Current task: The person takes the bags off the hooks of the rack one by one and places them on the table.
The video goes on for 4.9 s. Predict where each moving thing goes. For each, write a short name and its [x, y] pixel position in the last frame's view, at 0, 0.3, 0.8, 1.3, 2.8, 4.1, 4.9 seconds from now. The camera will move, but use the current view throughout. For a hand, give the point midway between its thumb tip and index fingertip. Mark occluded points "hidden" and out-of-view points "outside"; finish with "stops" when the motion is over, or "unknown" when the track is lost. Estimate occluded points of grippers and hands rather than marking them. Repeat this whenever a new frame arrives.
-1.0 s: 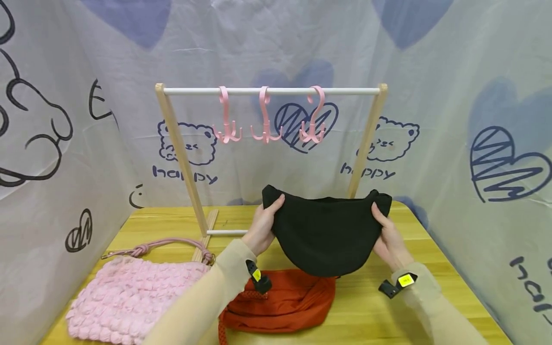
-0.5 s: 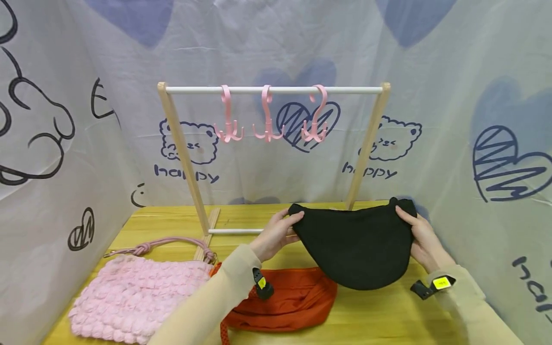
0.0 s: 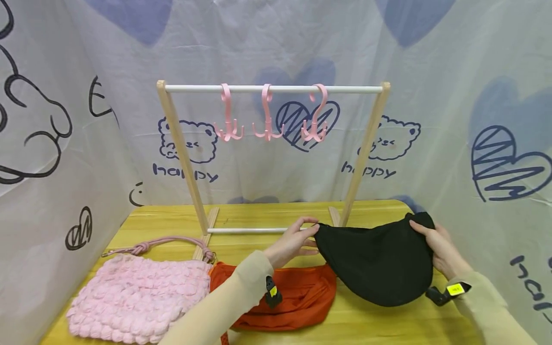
black crescent bag: [379, 262] [382, 273] [376, 282] [372, 285] [395, 291] [400, 296] [399, 294]
left hand: [315, 222] [327, 235] [326, 240] [324, 240] [290, 289] stops
right hand: [397, 215] [406, 224] [399, 236] [349, 235] [348, 259] [345, 265] [345, 265]

